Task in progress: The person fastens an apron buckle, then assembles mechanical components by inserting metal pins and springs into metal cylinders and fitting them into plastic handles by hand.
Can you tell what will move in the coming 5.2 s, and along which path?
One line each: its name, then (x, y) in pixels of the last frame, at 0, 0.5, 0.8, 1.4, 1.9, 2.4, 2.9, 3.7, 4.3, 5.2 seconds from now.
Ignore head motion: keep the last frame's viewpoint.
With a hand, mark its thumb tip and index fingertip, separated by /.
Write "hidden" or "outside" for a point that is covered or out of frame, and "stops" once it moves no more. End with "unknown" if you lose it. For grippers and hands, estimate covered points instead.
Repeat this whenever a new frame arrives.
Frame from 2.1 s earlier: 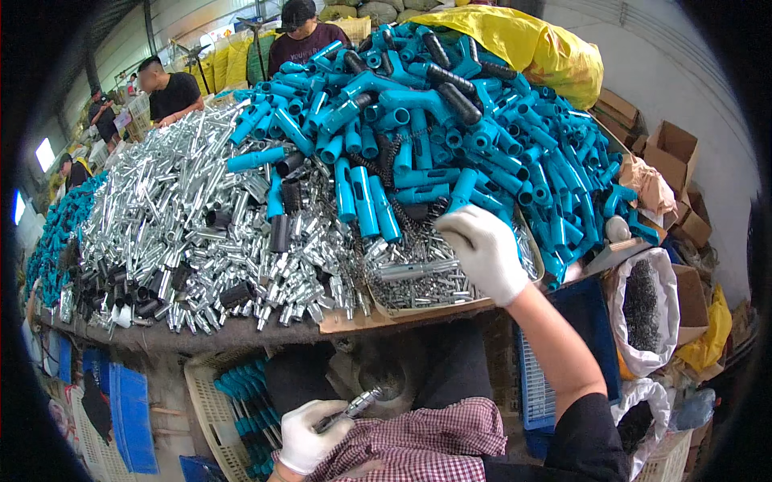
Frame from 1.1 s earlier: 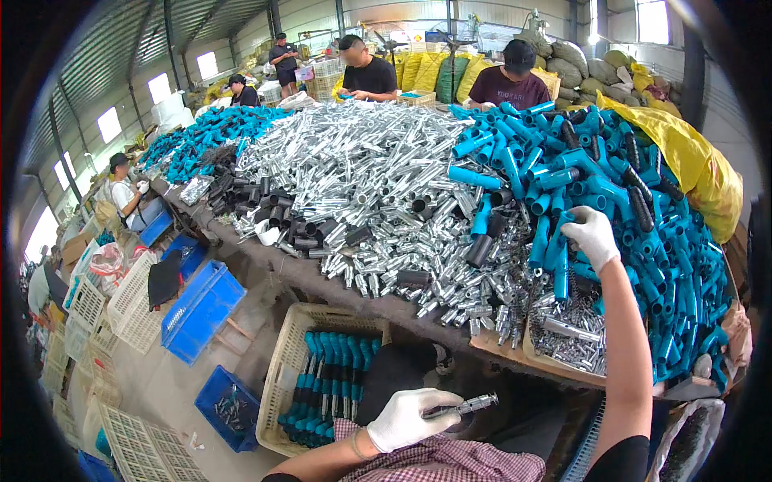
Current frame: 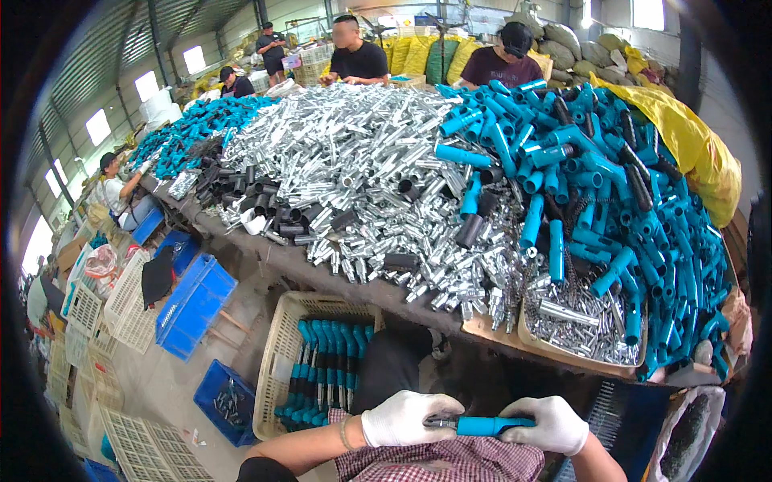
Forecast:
slotted steel cylinder: (444, 423) (437, 446) hidden hidden hidden hidden hidden hidden hidden (426, 417)
teal slotted plastic tube: (495, 425) (474, 448) (455, 448) (478, 427) (471, 424) (452, 433) (462, 444) (452, 467) (437, 468) (457, 434)
left hand: (452, 435)/(460, 409) (455, 464)/(471, 435) (466, 467)/(485, 435) (472, 445)/(480, 416) (463, 441)/(468, 412) (457, 446)/(464, 418) (455, 459)/(462, 432) (443, 466)/(460, 442) (436, 448)/(439, 440) (446, 430)/(456, 412)
right hand: (503, 438)/(504, 417) (480, 458)/(478, 424) (471, 451)/(466, 417) (576, 335)/(581, 334) (584, 332)/(586, 330) (476, 432)/(478, 424) (475, 450)/(480, 433) (468, 465)/(474, 457) (464, 463)/(468, 432) (473, 443)/(476, 409)

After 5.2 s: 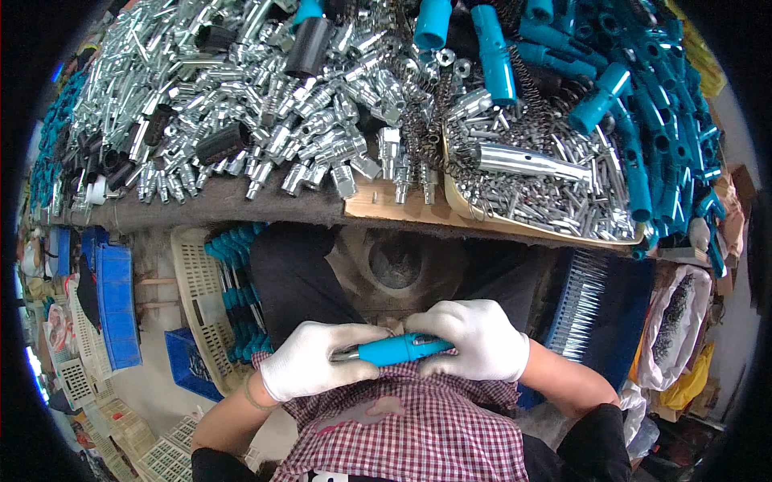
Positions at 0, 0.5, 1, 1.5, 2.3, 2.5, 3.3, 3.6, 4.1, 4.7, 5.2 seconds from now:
teal slotted plastic tube: (403, 349) (389, 396) (421, 356) (390, 357) (408, 352) (416, 351) (414, 347) (404, 322) (409, 347) (405, 365) (398, 358)
left hand: (379, 368)/(387, 334) (388, 424)/(399, 382) (383, 387)/(407, 350) (387, 381)/(373, 346) (405, 379)/(395, 340) (411, 380)/(400, 339) (410, 373)/(400, 334) (398, 355)/(386, 312) (395, 368)/(398, 335) (408, 380)/(420, 324) (397, 377)/(401, 325)
right hand: (423, 372)/(413, 324) (398, 419)/(404, 383) (389, 384)/(400, 339) (552, 212)/(554, 203) (528, 178)/(531, 171) (526, 171)/(530, 168) (537, 164)/(541, 160) (578, 191)/(570, 183) (481, 318)/(480, 300) (411, 349)/(421, 338) (418, 371)/(411, 342)

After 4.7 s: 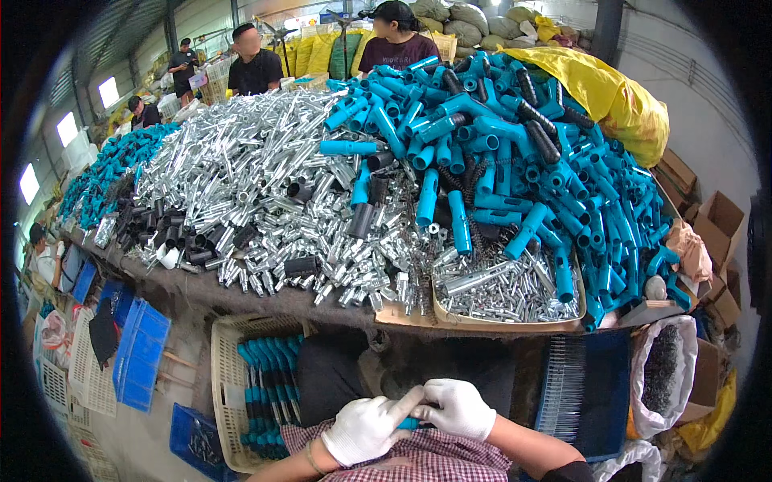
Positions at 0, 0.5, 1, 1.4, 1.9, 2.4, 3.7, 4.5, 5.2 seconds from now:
slotted steel cylinder: hidden hidden hidden hidden hidden hidden hidden (369, 445) (311, 433)
teal slotted plastic tube: (409, 422) (404, 419) (416, 414) (427, 412) (422, 406) (423, 401) (394, 383) (396, 395) (304, 379)
left hand: (412, 434)/(419, 387) (403, 434)/(406, 391) (407, 431)/(411, 407) (408, 432)/(413, 407) (404, 426)/(407, 402) (412, 422)/(412, 396) (384, 409)/(379, 383) (382, 408)/(395, 394) (296, 391)/(315, 378)
right hand: (414, 412)/(421, 405) (419, 431)/(414, 408) (437, 414)/(438, 398) (502, 299)/(502, 295) (499, 291)/(500, 285) (507, 289)/(508, 287) (396, 397)/(410, 389) (390, 400)/(398, 386) (319, 295)/(316, 278)

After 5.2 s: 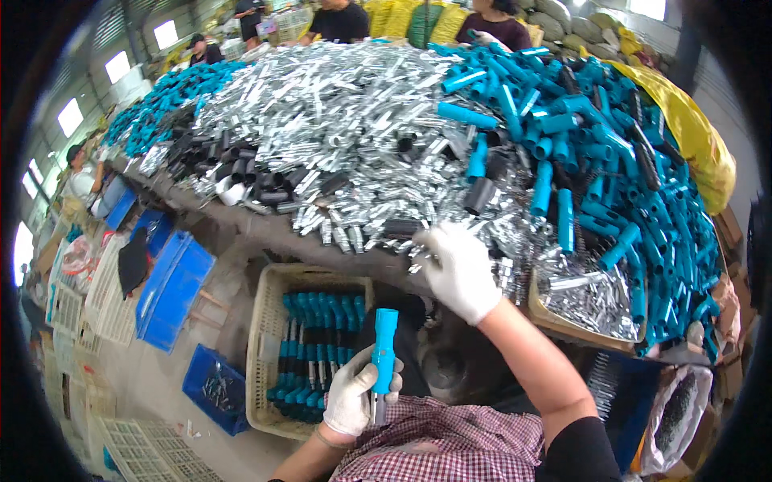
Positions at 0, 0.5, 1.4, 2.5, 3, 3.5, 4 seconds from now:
slotted steel cylinder: (378, 410) (367, 405) (451, 433) hidden hidden hidden hidden
teal slotted plastic tube: (384, 351) (367, 345) (477, 408) (503, 404) (498, 397) (477, 383) (466, 380)
black ribbed grip sleeve: (403, 228) (408, 248) (505, 380) (494, 406) (493, 399) (472, 385) (461, 383)
left hand: (377, 364)/(391, 350) (358, 363)/(375, 346) (484, 394)/(481, 390) (509, 423)/(489, 390) (501, 418)/(486, 384) (481, 408)/(463, 368) (471, 406)/(453, 364)
right hand: (423, 264)/(423, 244) (414, 267)/(410, 238) (504, 389)/(512, 356) (560, 424)/(555, 418) (589, 348)/(594, 338) (554, 301)/(559, 292) (512, 288)/(513, 286)

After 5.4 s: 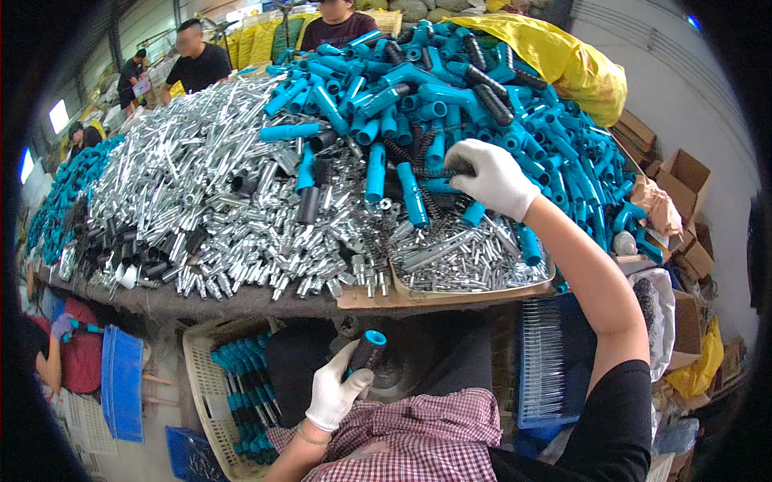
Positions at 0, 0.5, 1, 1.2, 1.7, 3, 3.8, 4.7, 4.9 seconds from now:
teal slotted plastic tube: (368, 351) (382, 365) (385, 361) (394, 366) (379, 397) (341, 408) (333, 455) (338, 428) (341, 437)
black ribbed grip sleeve: (365, 354) (379, 369) (382, 365) (391, 368) (398, 391) (350, 403) (365, 447) (362, 420) (364, 431)
teal pistol-grip handle: hidden hidden hidden hidden hidden (439, 380) (423, 394) (417, 403) (413, 411)
coil spring: (437, 172) (489, 272) hidden hidden hidden (382, 384) hidden hidden hidden
left hand: (374, 372)/(363, 344) (388, 388)/(374, 359) (395, 384)/(372, 353) (409, 390)/(386, 349) (402, 408)/(395, 370) (358, 432)/(339, 388) (357, 456)/(372, 440) (341, 426)/(334, 406) (342, 430)/(338, 412)
right hand: (455, 183)/(452, 166) (482, 275)/(486, 262) (473, 282)/(475, 267) (429, 348)/(430, 339) (401, 374)/(408, 353) (446, 370)/(423, 361) (423, 433)/(394, 435) (422, 363)/(405, 351) (409, 364)/(393, 353)

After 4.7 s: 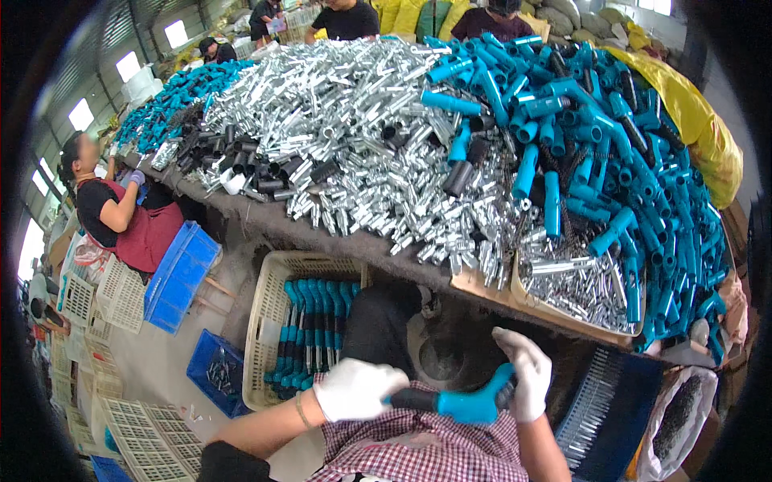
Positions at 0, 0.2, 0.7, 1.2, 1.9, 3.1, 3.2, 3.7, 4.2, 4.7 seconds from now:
slotted steel cylinder: hidden hidden hidden hidden (444, 329) (428, 378) (432, 384) (425, 372) (437, 398) (439, 380)
teal slotted plastic tube: (388, 399) (386, 409) (394, 404) (402, 398) (460, 354) (459, 394) (461, 394) (463, 397) (466, 401) (465, 391)
black ribbed grip sleeve: (415, 400) (411, 411) (409, 389) (424, 397) hidden hidden hidden (514, 397) hidden hidden
teal pistol-grip handle: (479, 402) (471, 409) (442, 384) (469, 397) (505, 396) (533, 397) (529, 396) (553, 391) (532, 393) (544, 390)
steel threaded connector: hidden hidden hidden hidden (385, 273) (392, 362) (407, 371) (390, 359) (411, 392) (414, 369)
left hand: (393, 398)/(396, 376) (391, 403)/(395, 384) (397, 394)/(404, 374) (399, 399)/(404, 384) (386, 273)/(386, 263) (415, 383)/(407, 357) (419, 386)/(418, 364) (406, 359)/(406, 358) (418, 401)/(424, 387) (426, 385)/(420, 353)
right hand: (505, 366)/(494, 349) (495, 363)/(484, 346) (477, 395)/(465, 379) (460, 361)/(462, 352) (447, 363)/(452, 326) (440, 402)/(438, 376) (441, 402)/(437, 377) (435, 395)/(444, 364) (446, 414)/(435, 388) (442, 399)/(446, 372)

